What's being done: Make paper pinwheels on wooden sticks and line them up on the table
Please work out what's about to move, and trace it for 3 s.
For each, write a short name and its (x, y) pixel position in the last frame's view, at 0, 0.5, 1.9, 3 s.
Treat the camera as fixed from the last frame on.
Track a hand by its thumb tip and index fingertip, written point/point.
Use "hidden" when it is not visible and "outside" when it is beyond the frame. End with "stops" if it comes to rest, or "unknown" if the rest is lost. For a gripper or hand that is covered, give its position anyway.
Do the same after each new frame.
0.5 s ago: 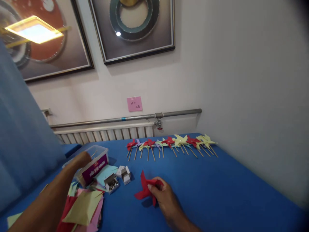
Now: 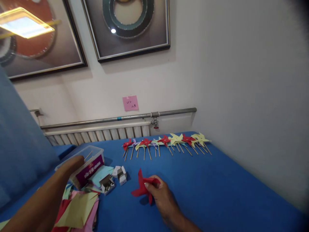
red paper pinwheel: (144, 186) (148, 182) (149, 182) (156, 176)
wooden stick: hidden (130, 172) hidden (141, 186)
left hand: (86, 153)/(81, 158) (130, 173)/(128, 176) (138, 190)/(142, 192) (137, 187)/(140, 190)
right hand: (144, 183)/(146, 184) (148, 177)/(150, 177) (147, 179)/(150, 177) (154, 171)/(155, 175)

